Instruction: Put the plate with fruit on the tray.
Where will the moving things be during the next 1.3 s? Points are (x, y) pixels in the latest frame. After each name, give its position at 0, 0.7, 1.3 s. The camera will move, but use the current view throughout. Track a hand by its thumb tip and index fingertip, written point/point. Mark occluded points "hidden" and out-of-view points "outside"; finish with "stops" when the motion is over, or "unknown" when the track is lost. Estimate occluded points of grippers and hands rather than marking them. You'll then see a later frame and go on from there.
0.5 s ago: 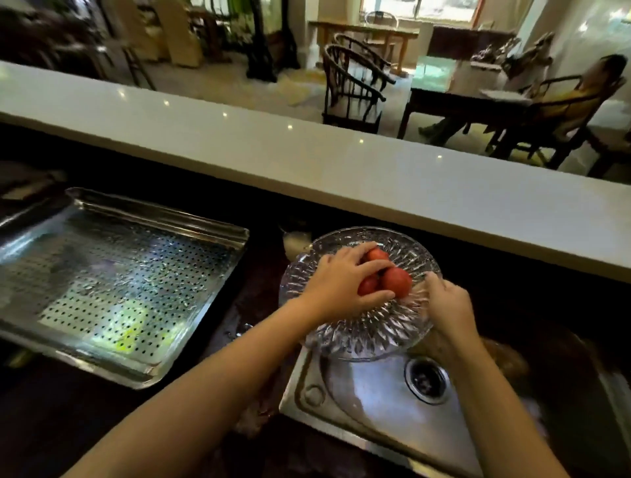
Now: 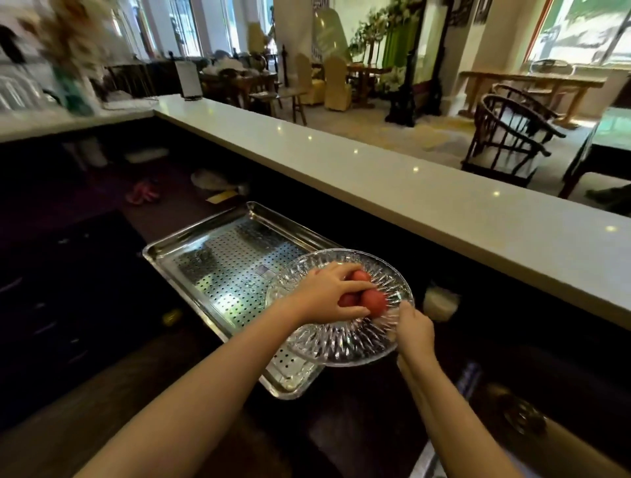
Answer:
clear glass plate with red fruit: (340, 306) (283, 284) (285, 291)
left hand: (368, 311)/(374, 281) (258, 251)/(260, 243) (262, 262)/(262, 257)
right hand: (403, 302)/(386, 311) (329, 280)/(319, 290) (336, 298)/(337, 297)

